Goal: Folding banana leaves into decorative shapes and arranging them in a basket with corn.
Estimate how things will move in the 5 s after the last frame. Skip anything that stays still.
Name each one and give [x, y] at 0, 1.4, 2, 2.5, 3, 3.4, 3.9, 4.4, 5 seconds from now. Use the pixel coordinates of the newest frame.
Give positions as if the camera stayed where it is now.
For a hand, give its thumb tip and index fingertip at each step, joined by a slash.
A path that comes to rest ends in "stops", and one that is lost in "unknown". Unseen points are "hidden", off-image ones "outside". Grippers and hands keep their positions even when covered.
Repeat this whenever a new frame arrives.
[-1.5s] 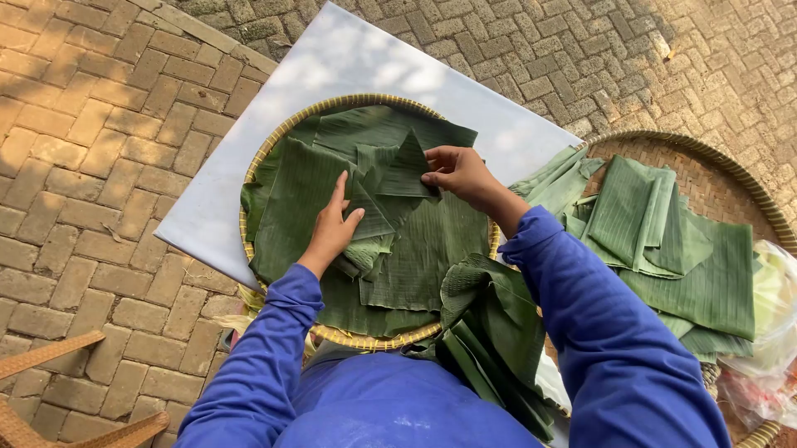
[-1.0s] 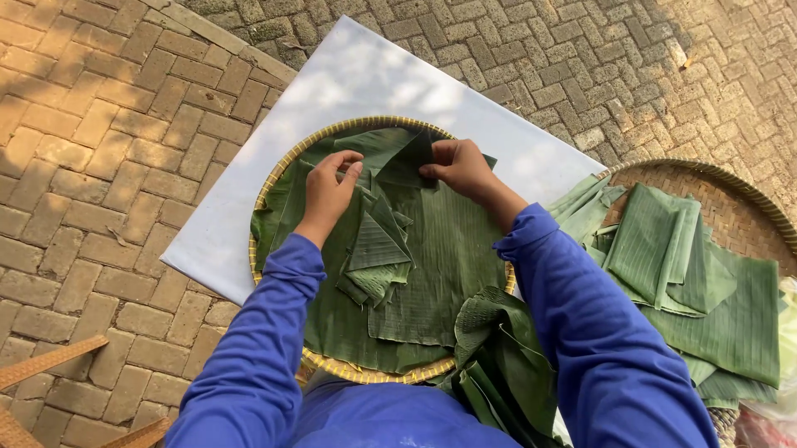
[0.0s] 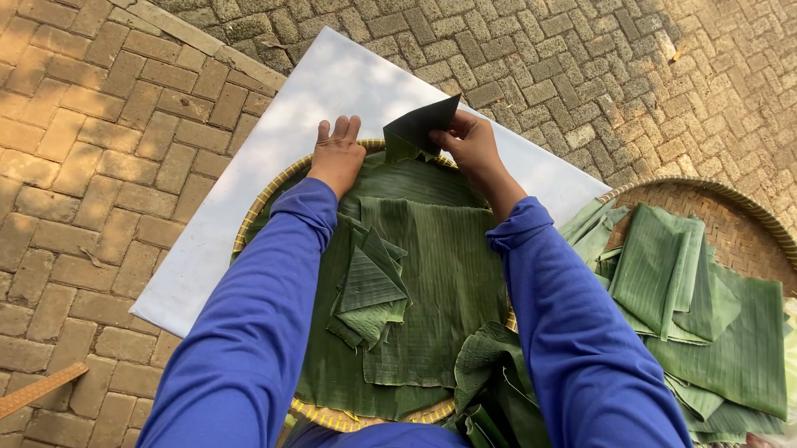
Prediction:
folded banana leaf triangle: [418, 128] [354, 137] [353, 140] [353, 140] [353, 140] [353, 140] [364, 150] [366, 167] [362, 145]
folded banana leaf triangle: hidden hidden hidden hidden [363, 251] [383, 242] [433, 150] [411, 123] [421, 134]
left hand: [346, 159]/[353, 159] [344, 170]/[339, 153] [369, 204]/[362, 175] [326, 198]/[334, 180] [336, 185]/[329, 160] [344, 179]/[333, 149] [370, 174]/[358, 128] [361, 172]/[373, 159] [366, 159]/[358, 120]
right hand: [430, 134]/[427, 121] [376, 143]/[368, 129] [379, 141]/[378, 131] [374, 260]/[387, 235] [371, 264]/[372, 239] [392, 227]/[395, 218] [457, 119]/[458, 113] [444, 96]/[445, 85] [434, 125]/[433, 114]

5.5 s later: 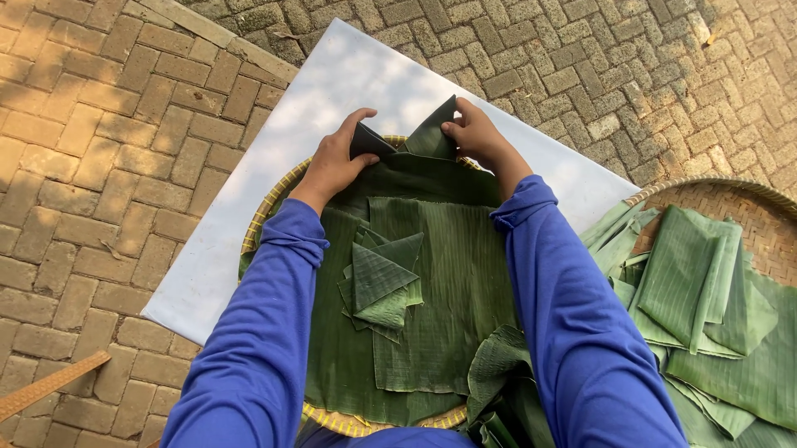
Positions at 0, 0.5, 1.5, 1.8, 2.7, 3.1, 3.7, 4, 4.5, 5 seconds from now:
folded banana leaf triangle: [379, 280] [379, 280] [379, 280] [379, 280] [365, 282] [473, 194] [484, 149] [475, 149] [473, 146] [476, 155]
left hand: [376, 161]/[370, 113] [377, 167]/[376, 116] [379, 165]/[376, 137] [395, 188]/[399, 155] [374, 181]/[385, 160] [434, 181]/[445, 159] [479, 197]/[488, 193] [463, 199]/[463, 178] [458, 217]/[459, 180] [336, 163]/[343, 152]
right hand: [440, 130]/[434, 116] [435, 143]/[428, 125] [431, 141]/[435, 122] [432, 150]/[434, 132] [372, 293]/[370, 258] [482, 213]/[473, 190] [495, 153]/[493, 139] [478, 167]/[485, 154] [477, 165]/[488, 146] [381, 258]/[384, 222]

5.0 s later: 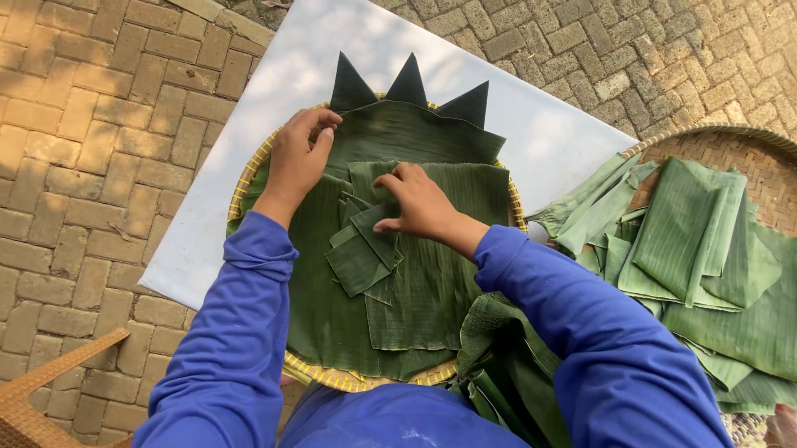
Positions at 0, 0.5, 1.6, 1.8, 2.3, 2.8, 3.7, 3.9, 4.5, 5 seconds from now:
folded banana leaf triangle: [377, 228] [535, 152] [518, 166] [523, 162] [509, 160] [514, 154] [509, 156] [510, 157] [516, 159] [511, 147]
left hand: [328, 126]/[334, 115] [447, 156]/[456, 131] [475, 195]/[483, 191] [474, 195]/[485, 187] [481, 193]/[497, 166] [474, 215]/[480, 170] [475, 209]/[480, 163] [477, 209]/[481, 163] [479, 209]/[479, 160] [478, 208]/[475, 159]
right hand: [377, 222]/[378, 186] [578, 136]/[573, 113] [549, 141]/[539, 126] [558, 136]/[548, 122] [522, 155]/[524, 118] [511, 157]/[519, 114] [497, 112]/[507, 109] [473, 112]/[482, 108] [523, 155]/[524, 145] [508, 145]/[507, 128]

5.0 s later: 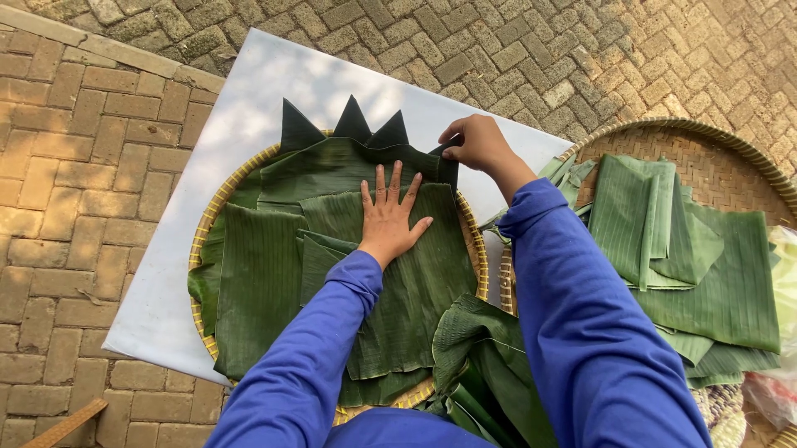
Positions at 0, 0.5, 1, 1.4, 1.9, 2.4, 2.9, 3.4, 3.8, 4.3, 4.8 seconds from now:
folded banana leaf triangle: [391, 132] [407, 134] stops
folded banana leaf triangle: hidden hidden hidden [325, 288] [330, 282] [403, 310] [526, 189] [479, 225] [482, 225] [484, 218] [480, 223]
left hand: [431, 219]/[419, 174] [430, 220]/[417, 173] [409, 205]/[402, 168] [252, 221]/[256, 201] [295, 224]/[300, 201] [408, 207]/[418, 190] [451, 215]/[461, 210] [456, 231]/[458, 224] [463, 245]/[454, 206] [466, 261]/[461, 218] [466, 258]/[453, 214]
right hand: [447, 155]/[444, 141] [419, 138]/[426, 133] [426, 126]/[434, 110] [318, 290]/[309, 245] [349, 270]/[342, 266] [419, 297]/[409, 284] [561, 196]/[563, 177] [499, 227]/[496, 199] [490, 233]/[493, 187] [485, 232]/[488, 199] [490, 234]/[492, 186]

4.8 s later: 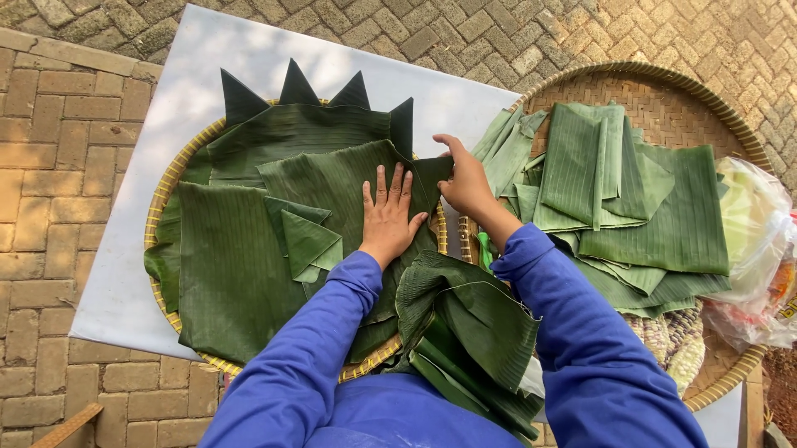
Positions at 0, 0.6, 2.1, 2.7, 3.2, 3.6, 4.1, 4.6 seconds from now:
folded banana leaf triangle: [294, 210] [281, 222] [472, 196] [441, 218] [442, 221] [436, 217] stops
folded banana leaf triangle: [309, 243] [309, 243] [309, 243] [309, 243] [309, 243] [309, 243] [309, 243] [276, 231]
left hand: [424, 214]/[406, 172] [337, 300]/[338, 274] [422, 232]/[427, 226] [412, 245]/[419, 240] [425, 244]/[417, 208] [429, 246]/[417, 203] [330, 245]/[322, 210] [202, 180]/[177, 156]
right hand: [441, 186]/[437, 138] [302, 237]/[303, 218] [492, 193]/[493, 185] [454, 210]/[457, 193] [446, 220]/[449, 195] [465, 210]/[479, 180] [382, 177]/[378, 160] [287, 235]/[278, 205]

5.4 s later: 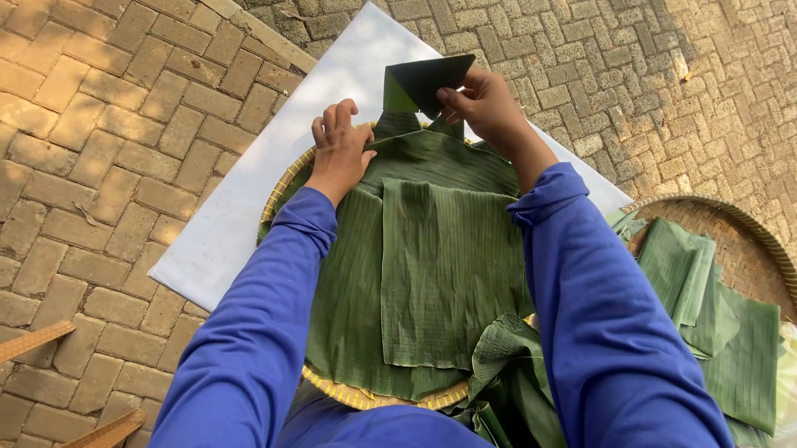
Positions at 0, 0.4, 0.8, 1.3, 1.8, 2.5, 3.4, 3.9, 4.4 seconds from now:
folded banana leaf triangle: [423, 85] [363, 118] [343, 129] [342, 128] [341, 133] [337, 140] [352, 125] stops
left hand: [375, 154]/[370, 142] [381, 160]/[384, 152] [377, 177]/[371, 156] [391, 197]/[375, 159] [391, 194]/[371, 155] [391, 193]/[371, 154] [392, 193]/[372, 157] [385, 190]/[371, 153] [485, 312]/[498, 275]
right hand: [440, 93]/[435, 84] [378, 114]/[379, 105] [362, 118]/[364, 114] [358, 111]/[353, 109] [355, 120]/[343, 95] [351, 141]/[343, 133] [362, 117]/[351, 96] [621, 155]/[619, 127] outside

